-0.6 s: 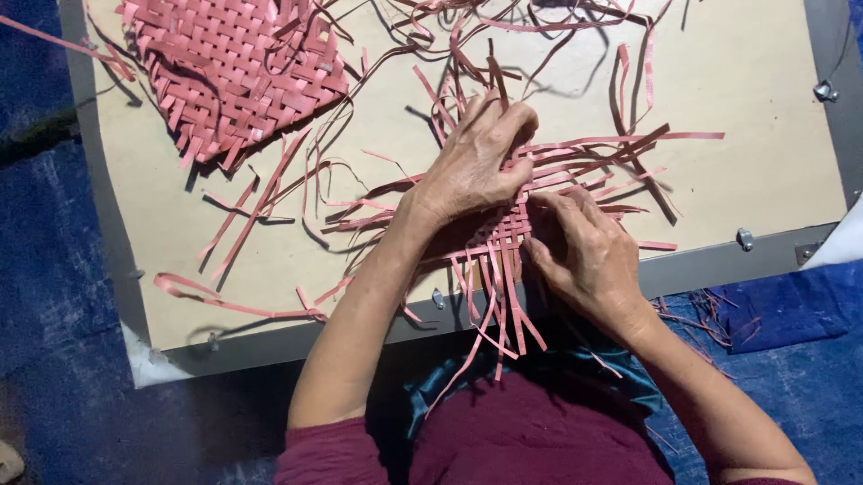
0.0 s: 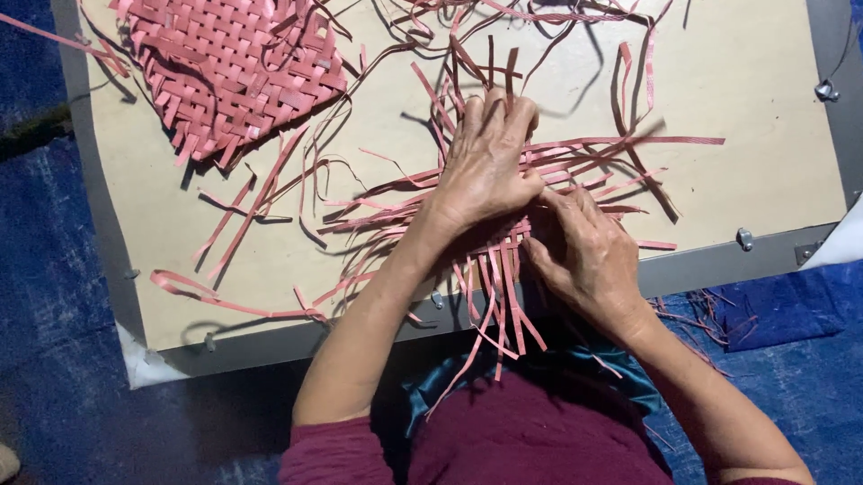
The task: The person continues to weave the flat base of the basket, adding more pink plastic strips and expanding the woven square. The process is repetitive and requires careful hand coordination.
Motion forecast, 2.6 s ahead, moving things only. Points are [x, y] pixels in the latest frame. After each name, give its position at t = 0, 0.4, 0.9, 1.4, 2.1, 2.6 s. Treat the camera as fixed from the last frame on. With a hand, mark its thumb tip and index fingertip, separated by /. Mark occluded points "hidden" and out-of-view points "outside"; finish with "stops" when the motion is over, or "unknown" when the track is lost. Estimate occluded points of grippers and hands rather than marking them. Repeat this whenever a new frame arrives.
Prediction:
left hand: [526, 175]/[529, 130] [526, 179]/[530, 133] [521, 177]/[529, 143] [524, 175]/[530, 142] [488, 227]/[502, 153] [479, 257]/[476, 185]
right hand: [530, 245]/[537, 199] [530, 248]/[536, 209] [528, 261]/[543, 235] [539, 260]/[544, 240] [513, 233]/[511, 231] [509, 233]/[512, 233]

